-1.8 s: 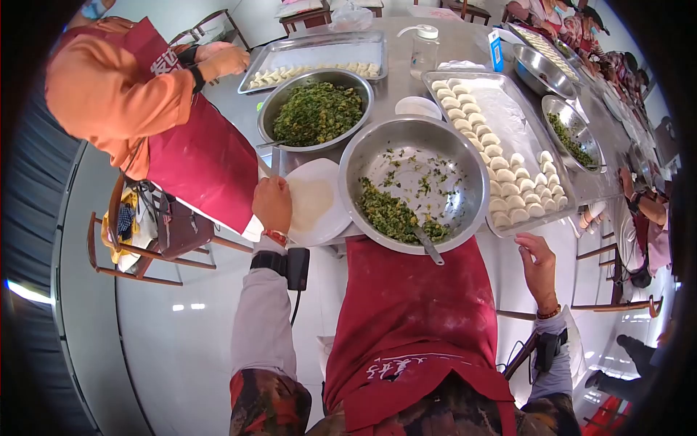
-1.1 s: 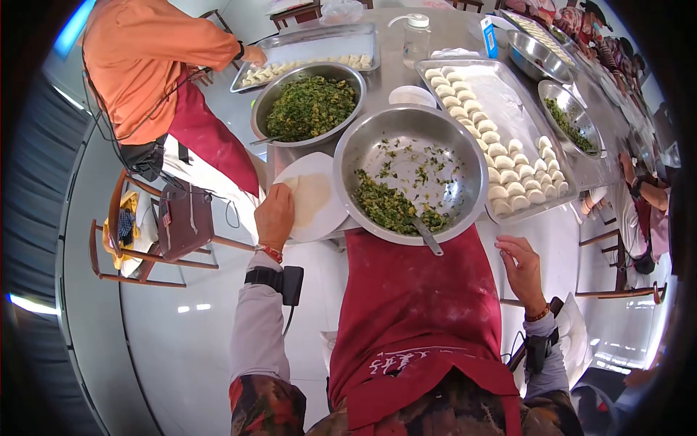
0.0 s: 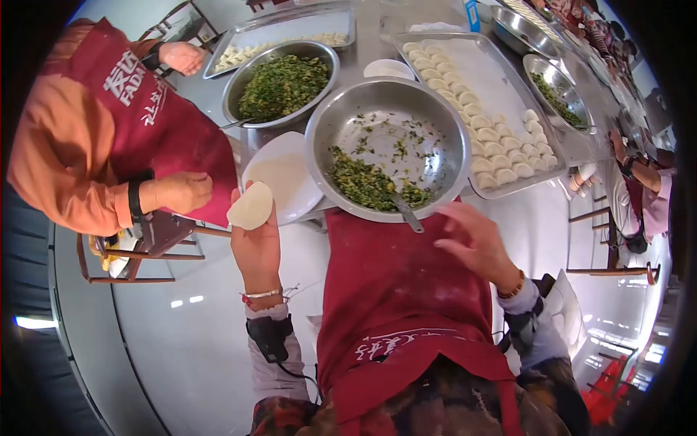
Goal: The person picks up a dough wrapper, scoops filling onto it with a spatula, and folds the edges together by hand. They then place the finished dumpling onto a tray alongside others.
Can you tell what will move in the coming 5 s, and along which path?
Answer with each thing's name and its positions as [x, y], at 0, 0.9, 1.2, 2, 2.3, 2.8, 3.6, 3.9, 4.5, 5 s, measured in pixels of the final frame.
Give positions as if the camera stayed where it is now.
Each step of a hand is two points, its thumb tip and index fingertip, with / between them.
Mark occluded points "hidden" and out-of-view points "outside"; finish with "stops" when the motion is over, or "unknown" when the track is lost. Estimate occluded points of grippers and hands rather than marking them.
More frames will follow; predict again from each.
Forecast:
round dough wrapper / dumpling: [252, 206] [341, 212] [342, 213] [369, 187] [365, 194] [346, 199] [341, 208] [350, 207] [368, 223] [371, 232]
flat metal spatula: [406, 213] [399, 159] [402, 161] [419, 151] [388, 225] [406, 157] [415, 151] [396, 205] [410, 197] [418, 201]
left hand: [236, 209]/[239, 189] [331, 204]/[338, 194] [331, 204]/[337, 194] [340, 174]/[360, 159] [340, 183]/[363, 167] [322, 189]/[341, 171] [317, 200]/[335, 182] [326, 197]/[345, 180] [340, 211]/[362, 194] [343, 222]/[367, 204]
right hand: [442, 241]/[439, 214] [394, 150]/[389, 162] [402, 143]/[394, 157] [432, 136]/[416, 142] [393, 240]/[385, 231] [407, 148]/[403, 154] [428, 134]/[411, 145] [394, 217]/[389, 201] [438, 177]/[423, 181] [442, 186]/[429, 187]

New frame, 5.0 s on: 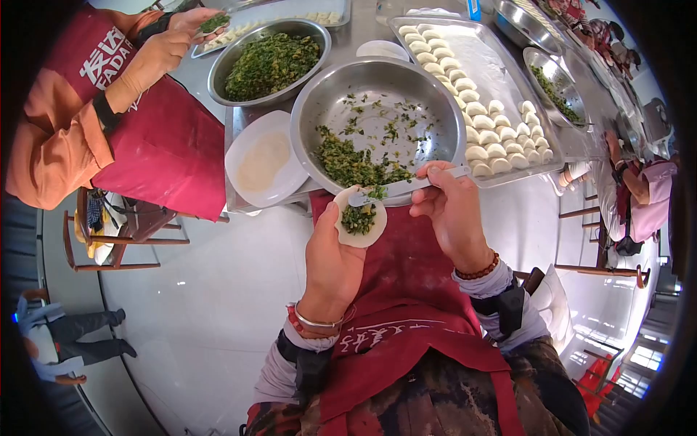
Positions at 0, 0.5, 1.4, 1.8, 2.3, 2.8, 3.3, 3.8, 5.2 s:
round dough wrapper / dumpling: [358, 217] [360, 222] [363, 232] [367, 236] [365, 238] [364, 227] [359, 224] [362, 232] [359, 249]
flat metal spatula: [408, 185] [412, 196] [414, 205] [410, 212] [406, 211] [398, 238] [397, 265] [407, 222] [381, 198]
right hand: [435, 170]/[421, 171] [437, 182]/[426, 182] [441, 182]/[424, 189] [432, 187]/[417, 193] [428, 191]/[415, 195] [409, 271]/[399, 256] [418, 292]/[403, 286] [440, 214]/[425, 211] [390, 268]/[379, 258]

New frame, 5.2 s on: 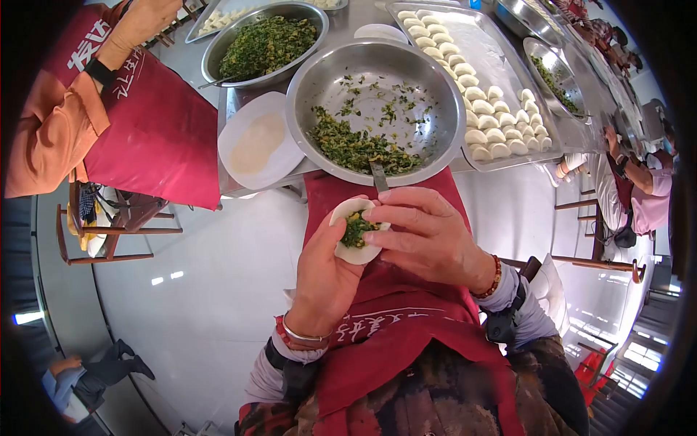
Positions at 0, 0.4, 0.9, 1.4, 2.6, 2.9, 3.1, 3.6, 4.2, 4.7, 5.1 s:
round dough wrapper / dumpling: [357, 230] [368, 236] [371, 246] [380, 237] [393, 250] [394, 253] [397, 254] [397, 254] [395, 256] [395, 254] [392, 250]
left hand: [336, 220]/[357, 199] [353, 226]/[376, 204] [389, 246]/[393, 230] [387, 241]/[386, 209] [407, 255]/[402, 216] [406, 260]/[405, 219] [404, 264]/[405, 223] [406, 267]/[403, 224] [409, 267]/[408, 224] [402, 264]/[403, 217] [405, 260]/[401, 223]
right hand: [390, 249]/[380, 238] [384, 239]/[384, 230] [388, 240]/[387, 229] [401, 244]/[398, 218] [409, 247]/[415, 236] [400, 254]/[412, 237] [404, 254]/[416, 236] [403, 262]/[417, 243] [406, 260]/[413, 245] stops

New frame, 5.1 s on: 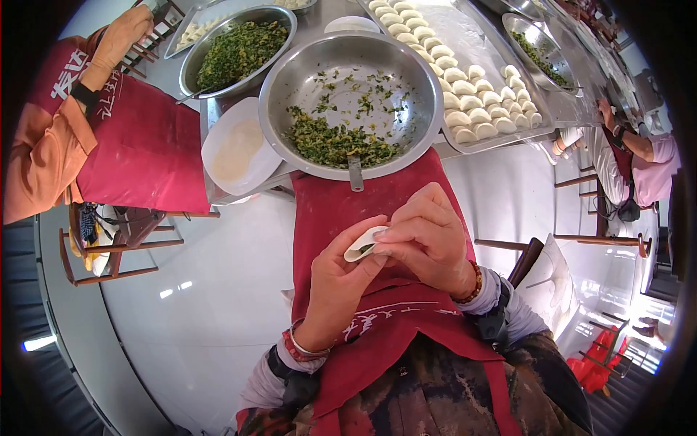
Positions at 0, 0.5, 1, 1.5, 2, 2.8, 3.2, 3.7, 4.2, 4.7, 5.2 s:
round dough wrapper / dumpling: [367, 243] [378, 243] [373, 241] [376, 248] [376, 250] [383, 252] [381, 246] [372, 248] [370, 251] [375, 246] [378, 253]
left hand: [383, 253]/[377, 214] [382, 254]/[373, 206] [375, 249]/[370, 211] [378, 249]/[377, 213] [369, 248]/[369, 204] [385, 249]/[387, 225] [383, 248]/[387, 225] [383, 248]/[380, 219] [385, 249]/[377, 224] [380, 251]/[382, 219] [371, 248]/[386, 219]
right hand: [379, 249]/[383, 234] [372, 246]/[378, 232] [373, 247]/[382, 231] [374, 250]/[375, 236] [370, 249]/[379, 233] [374, 245]/[371, 234] [372, 241]/[367, 232] [373, 248]/[364, 233] [372, 252]/[362, 234] [376, 248]/[368, 227] [379, 243]/[373, 230]

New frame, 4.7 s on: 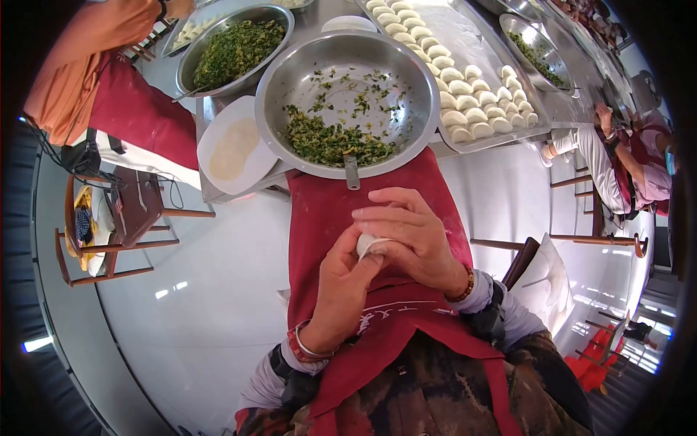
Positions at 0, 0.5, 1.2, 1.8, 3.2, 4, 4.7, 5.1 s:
round dough wrapper / dumpling: [371, 246] [374, 253] [377, 246] [373, 259] [400, 239] [481, 49] [462, 60] [463, 60]
left hand: [376, 251]/[378, 219] [367, 248]/[382, 219] [382, 253]/[382, 219] [388, 253]/[388, 230] [400, 244]/[406, 235] [410, 234]/[417, 218] [411, 210]/[417, 201] [410, 211]/[417, 203]
right hand: [372, 248]/[364, 227] [375, 243]/[369, 230] [378, 243]/[371, 221] [373, 252]/[370, 242] [396, 246]/[387, 215] [477, 53]/[473, 44] [463, 60]/[452, 55] [481, 66]/[477, 60]

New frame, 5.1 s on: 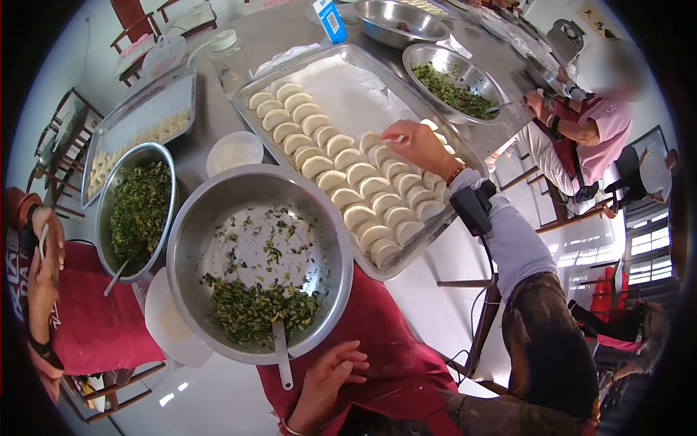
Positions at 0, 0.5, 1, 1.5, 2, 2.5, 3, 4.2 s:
flat metal spatula: [281, 353] [281, 353] [281, 353] [281, 353] [281, 353] [281, 353] [281, 353] [299, 275]
round dough wrapper: hidden hidden hidden [177, 316] [177, 316] [177, 316] [178, 320] [217, 353]
left hand: [350, 363]/[357, 345] [353, 365]/[359, 346] [348, 365]/[355, 346] [210, 357]/[209, 344] [170, 320]/[164, 322] [172, 331]/[166, 332] [178, 332]/[165, 326] [192, 366]/[198, 345]
right hand: [392, 143]/[386, 136] [386, 149]/[386, 145] [372, 138]/[365, 132] [393, 133]/[388, 123] [439, 207]/[432, 193] [424, 264]/[416, 254] [410, 292]/[402, 281] [289, 278]/[293, 273]

